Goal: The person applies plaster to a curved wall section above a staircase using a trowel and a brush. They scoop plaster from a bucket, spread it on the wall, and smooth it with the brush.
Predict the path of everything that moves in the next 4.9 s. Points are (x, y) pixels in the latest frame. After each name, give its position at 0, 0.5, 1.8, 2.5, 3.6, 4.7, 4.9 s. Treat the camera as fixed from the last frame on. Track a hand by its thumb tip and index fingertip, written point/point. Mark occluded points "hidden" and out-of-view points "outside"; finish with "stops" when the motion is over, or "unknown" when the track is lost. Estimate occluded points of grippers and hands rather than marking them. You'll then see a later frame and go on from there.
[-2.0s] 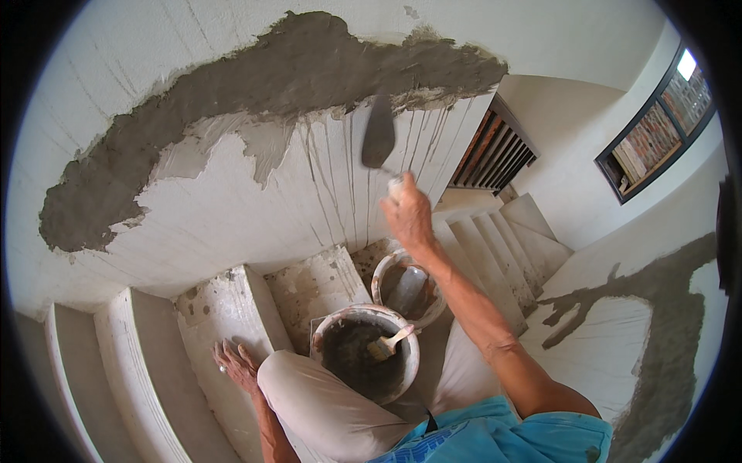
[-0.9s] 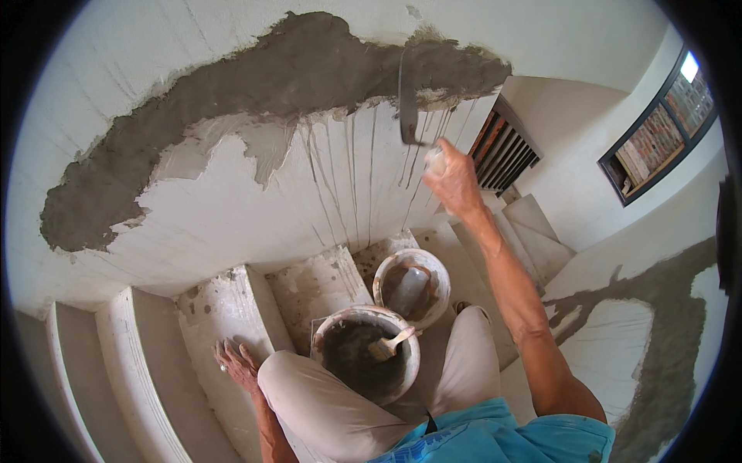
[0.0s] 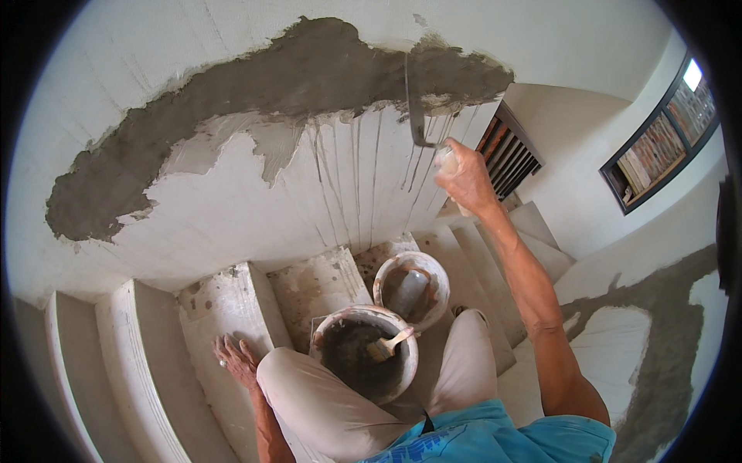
metal trowel with pale handle: (416, 120) (423, 129) (401, 138) (393, 148) (391, 142) (410, 127) (378, 161)
right hand: (439, 173)/(442, 159) (438, 181)/(443, 171) (427, 188)/(426, 173) (424, 193)/(425, 180) (415, 197)/(415, 182) (423, 188)/(426, 176) (415, 202)/(417, 190)

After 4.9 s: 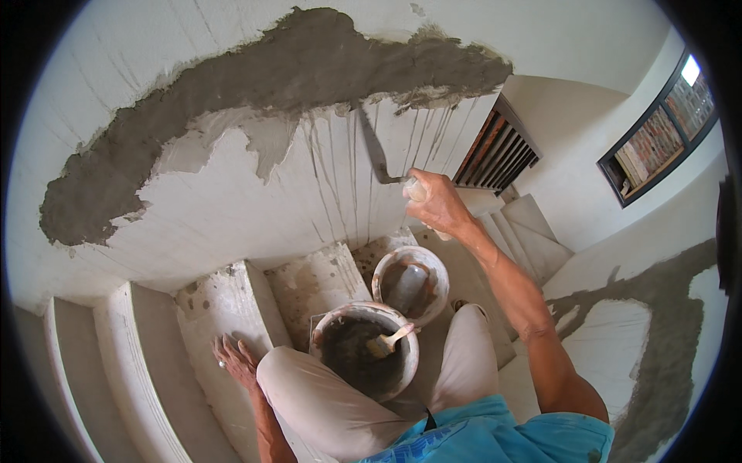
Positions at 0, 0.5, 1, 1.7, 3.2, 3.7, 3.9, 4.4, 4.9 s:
metal trowel with pale handle: (376, 155) (385, 156) (408, 114) (417, 113) (410, 101) (445, 102) (377, 137) (396, 124) (381, 134)
right hand: (414, 197)/(416, 184) (416, 198)/(417, 188) (401, 168)/(416, 159) (401, 170)/(417, 163) (400, 165)/(410, 154) (429, 155)/(438, 147) (406, 175)/(412, 165) (426, 166)/(433, 156) (418, 175)/(422, 163)

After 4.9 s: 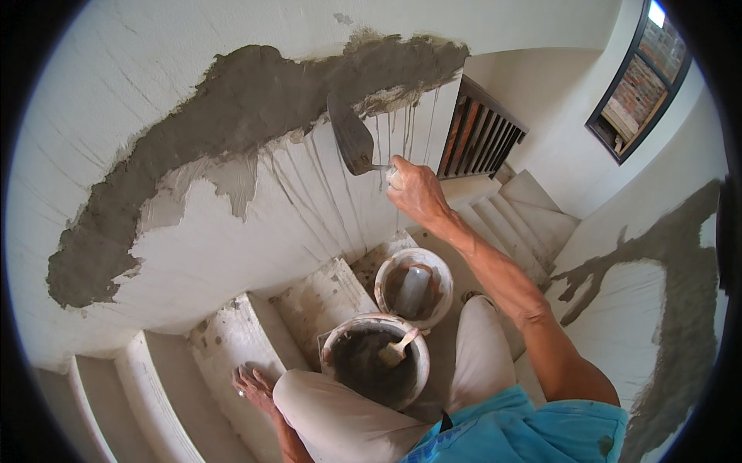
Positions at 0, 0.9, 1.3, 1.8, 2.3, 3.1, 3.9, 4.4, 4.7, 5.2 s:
metal trowel with pale handle: (354, 146) (337, 152) (345, 142) (441, 79) (432, 99) (368, 134) (431, 82) (402, 107) (433, 105) (416, 116)
right hand: (398, 179)/(400, 166) (382, 185)/(385, 171) (383, 181)/(387, 171) (438, 129)/(448, 123) (435, 148)/(440, 138) (405, 169)/(406, 158) (434, 141)/(437, 132) (425, 156)/(427, 145) (441, 155)/(445, 145) (442, 151)/(445, 142)

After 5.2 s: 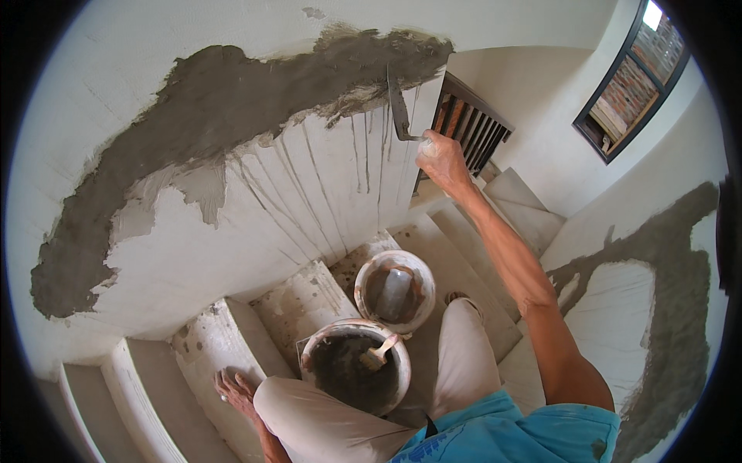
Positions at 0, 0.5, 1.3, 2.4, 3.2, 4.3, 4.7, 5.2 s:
metal trowel with pale handle: (399, 115) (399, 120) (402, 107) (396, 285) (400, 289) (406, 101) (407, 89) (393, 93)
right hand: (425, 151)/(428, 142) (429, 152)/(428, 140) (419, 154)/(424, 150) (397, 270)/(397, 268) (415, 274)/(414, 270) (423, 152)/(429, 142) (412, 144)/(422, 131) (407, 147)/(414, 136)

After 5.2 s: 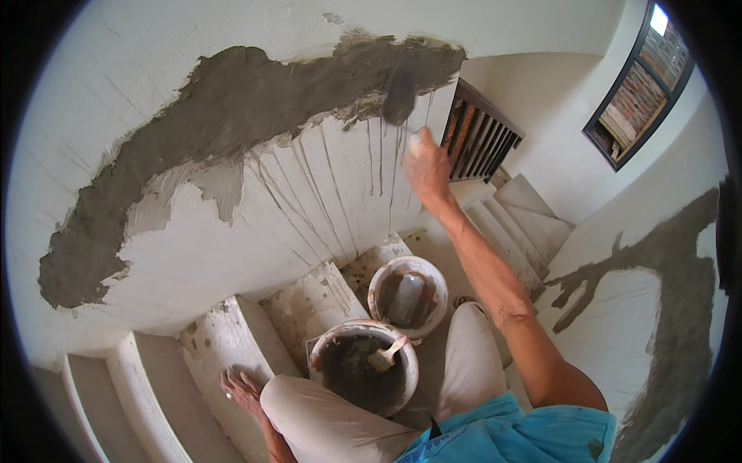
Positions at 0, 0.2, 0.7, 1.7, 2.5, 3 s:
metal trowel with pale handle: (399, 100) (382, 123) (386, 124) (396, 99) (374, 119) (383, 100)
right hand: (412, 152)/(419, 141) (405, 168)/(410, 157) (408, 173)/(413, 159) (404, 158)/(413, 145) (393, 173)/(400, 161) (397, 164)/(405, 150)

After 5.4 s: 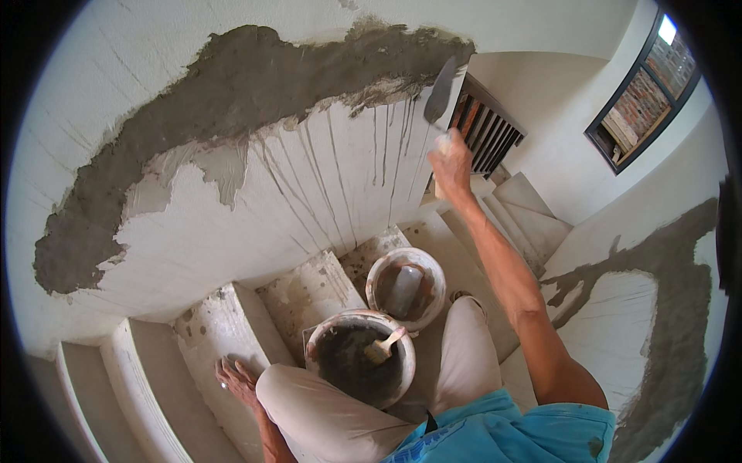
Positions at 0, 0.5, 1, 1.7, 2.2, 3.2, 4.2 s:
metal trowel with pale handle: (438, 101) (411, 106) (401, 110) (312, 188) (305, 188) (328, 241) (378, 279)
right hand: (432, 152)/(440, 143) (415, 159)/(424, 150) (407, 163)/(412, 151) (361, 209)/(359, 196) (351, 217)/(351, 205) (363, 279)/(363, 262) (413, 306)/(398, 300)

